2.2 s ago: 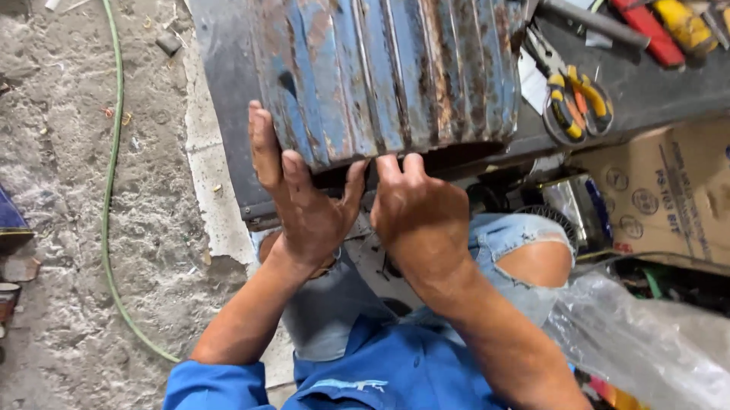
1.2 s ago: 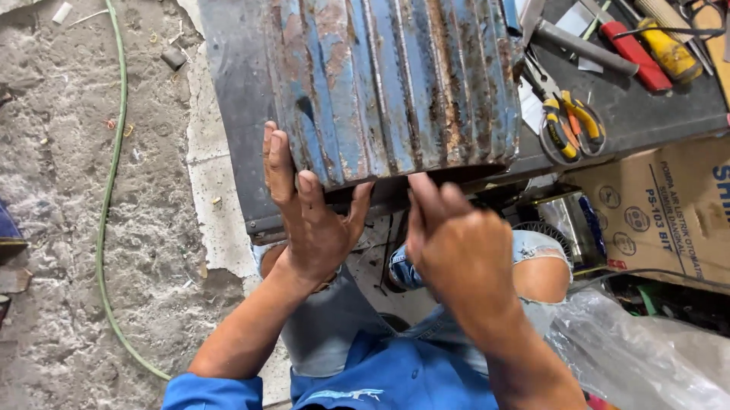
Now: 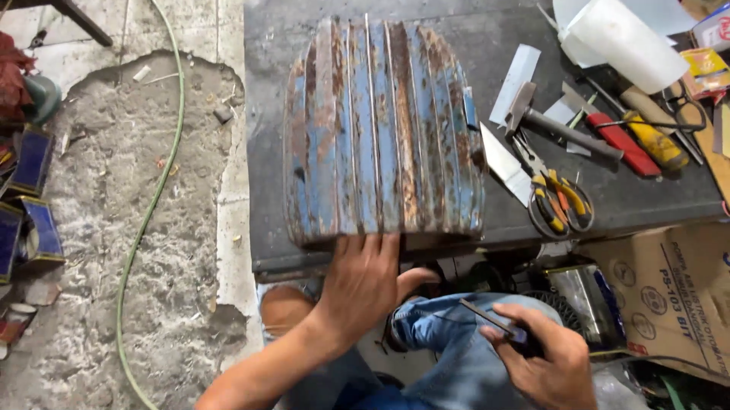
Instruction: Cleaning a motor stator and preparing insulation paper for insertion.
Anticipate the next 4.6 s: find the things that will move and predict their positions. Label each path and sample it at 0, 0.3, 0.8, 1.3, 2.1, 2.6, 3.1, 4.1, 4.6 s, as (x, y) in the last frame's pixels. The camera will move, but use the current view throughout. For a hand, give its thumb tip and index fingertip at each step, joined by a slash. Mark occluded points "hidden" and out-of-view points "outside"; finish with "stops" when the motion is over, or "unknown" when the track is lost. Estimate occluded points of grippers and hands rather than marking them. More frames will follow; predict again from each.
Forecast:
rusty blue finned motor stator: (384, 139) (384, 139) (386, 148) (382, 133) (372, 132) (364, 137) (359, 156) (358, 150) (347, 145)
thin metal file with blue handle: (502, 326) (544, 330) (557, 216) (433, 316) (486, 282) (518, 262) (521, 152) (387, 327) (367, 305)
left hand: (438, 275)/(392, 239) (434, 265)/(386, 261) (424, 274)/(405, 282) (417, 268)/(407, 225) (353, 243)/(330, 156) (254, 186)/(277, 118) (395, 288)/(322, 230) (233, 109)/(254, 147) (228, 80)/(235, 75)
right hand: (487, 331)/(500, 309) (515, 308)/(512, 293) (519, 200)/(515, 183) (427, 286)/(445, 259) (390, 284)/(382, 255) (500, 228)/(507, 209) (493, 140)/(483, 117) (369, 315)/(366, 281) (389, 294)/(367, 251)

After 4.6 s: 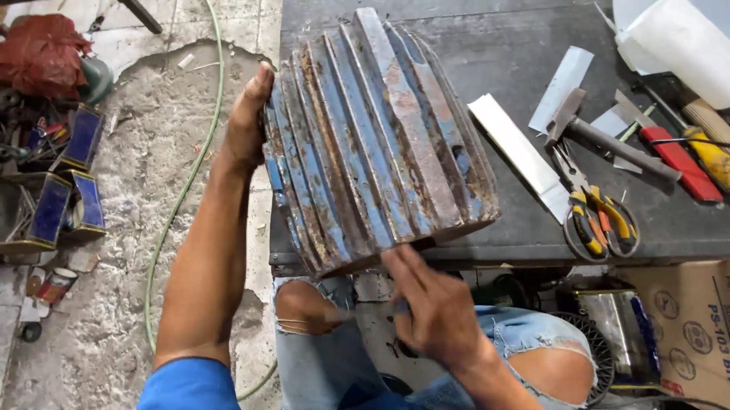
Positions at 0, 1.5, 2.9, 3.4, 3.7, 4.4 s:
rusty blue finned motor stator: (376, 142) (372, 163) (385, 143) (384, 140) (382, 141) (392, 144)
thin metal file with blue handle: (382, 310) (467, 302) (429, 258) (432, 258) (432, 261) (426, 264)
left hand: (262, 70)/(270, 65) (415, 280)/(386, 291) (386, 273)/(369, 281) (380, 292)/(372, 260) (380, 295)/(385, 250) (420, 324)/(395, 306)
right hand: (406, 301)/(387, 254) (471, 323)/(478, 294) (433, 270)/(425, 237) (436, 271)/(429, 238) (439, 277)/(430, 240) (433, 279)/(423, 241)

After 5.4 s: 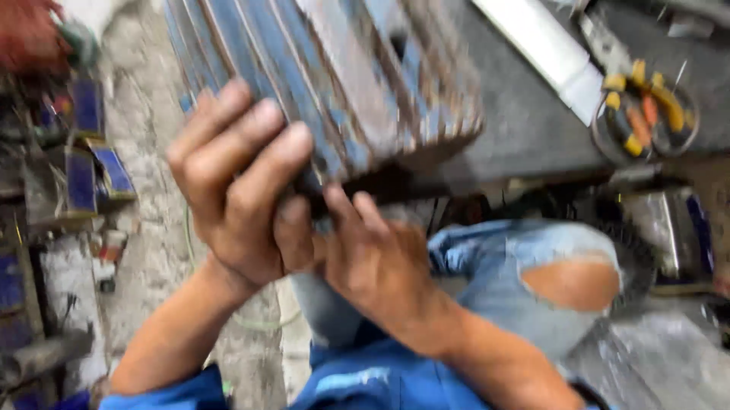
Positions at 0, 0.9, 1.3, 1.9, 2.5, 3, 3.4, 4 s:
rusty blue finned motor stator: (331, 68) (326, 61) (326, 63) (323, 57) (325, 62) (314, 29) (331, 48) (334, 56)
thin metal file with blue handle: hidden (344, 204) (345, 203) (345, 200) (395, 207) (430, 212) (435, 212) (425, 206)
left hand: (284, 214)/(296, 134) (286, 210)/(302, 137) (284, 210)/(300, 136) (283, 209)/(299, 137) (287, 209)/(298, 137) (264, 215)/(291, 150) (367, 222)/(374, 182) (399, 215)/(381, 189)
right hand: (329, 227)/(338, 195) (360, 246)/(348, 205) (336, 228)/(331, 180) (362, 244)/(347, 207) (347, 224)/(331, 179) (429, 217)/(422, 192) (435, 227)/(431, 192) (427, 227)/(421, 192)

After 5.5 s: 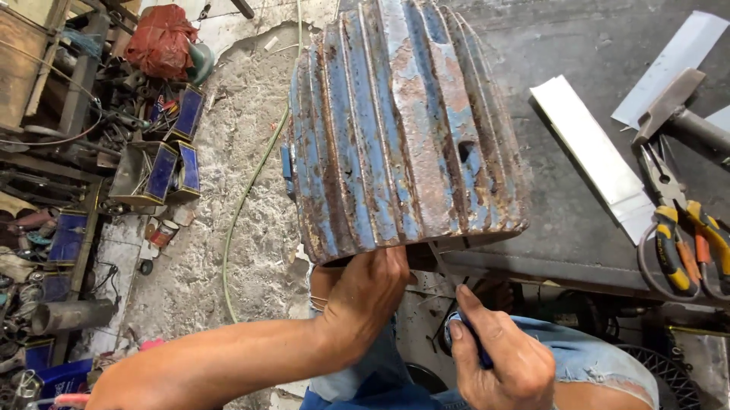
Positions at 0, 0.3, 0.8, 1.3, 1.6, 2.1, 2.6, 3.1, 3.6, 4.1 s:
rusty blue finned motor stator: (408, 134) (404, 133) (407, 136) (408, 136) (407, 137) (403, 135) (404, 132) (374, 149) (391, 143) (390, 146)
thin metal file with blue handle: (456, 294) (456, 289) (456, 288) (455, 289) (456, 288) (441, 278) (422, 266) (387, 264) hidden hidden
left hand: (389, 258)/(381, 275) (385, 260)/(378, 276) (392, 263)/(379, 263) (384, 281)/(376, 271) (385, 270)/(376, 280) (406, 257)/(400, 251) (414, 293)/(416, 244) (320, 296)/(301, 227) (316, 274)/(316, 208) (319, 262)/(320, 209)
right hand: (456, 323)/(463, 287) (459, 322)/(466, 287) (457, 318)/(464, 286) (455, 320)/(464, 286) (458, 319)/(465, 286) (447, 306)/(444, 267) (426, 297)/(426, 259) (393, 299)/(388, 261) (379, 268)/(384, 273) (378, 279)/(376, 247)

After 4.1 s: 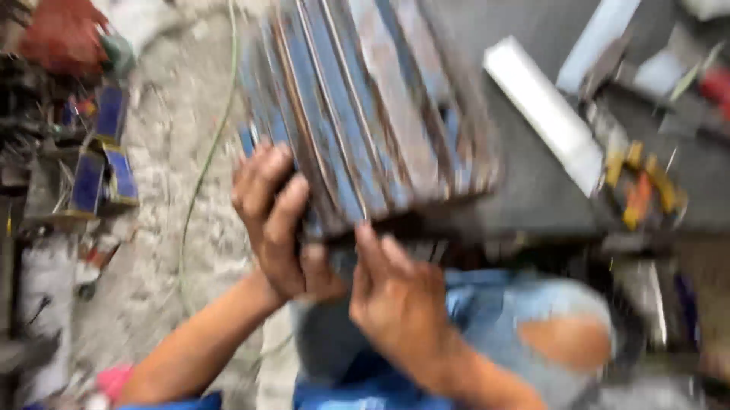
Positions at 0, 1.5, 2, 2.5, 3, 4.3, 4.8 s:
thin metal file with blue handle: hidden (429, 248) (461, 289) (497, 286) (484, 272) (384, 212) (384, 215)
left hand: (305, 245)/(299, 187) (332, 269)/(291, 219) (433, 243)/(381, 178) (398, 238)/(383, 191) (412, 263)/(384, 199) (331, 252)/(312, 154) (331, 255)/(319, 156)
right hand: (362, 259)/(355, 226) (427, 253)/(428, 224) (461, 311)/(465, 280) (495, 318)/(506, 289) (490, 315)/(498, 283) (398, 249)/(388, 214) (394, 258)/(387, 213)

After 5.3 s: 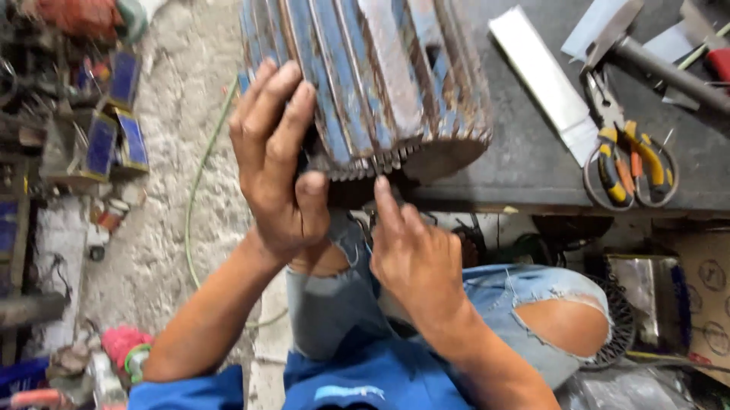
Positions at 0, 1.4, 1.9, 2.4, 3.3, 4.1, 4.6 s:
rusty blue finned motor stator: (365, 74) (389, 69) (392, 65) (384, 72) (369, 47) (357, 56) (339, 11)
thin metal file with blue handle: (379, 177) (369, 168) hidden hidden (422, 207) (431, 183) (355, 97)
left hand: (314, 184)/(306, 94) (327, 181)/(324, 96) (327, 186)/(321, 97) (323, 183)/(318, 98) (308, 171)/(305, 92) (309, 168)/(292, 90) (252, 15)/outside
right hand: (384, 222)/(380, 178) (383, 185)/(372, 156) (374, 171)/(377, 179) (358, 170)/(365, 179) (430, 245)/(429, 205) (413, 188)/(435, 175) (346, 105)/(362, 94)

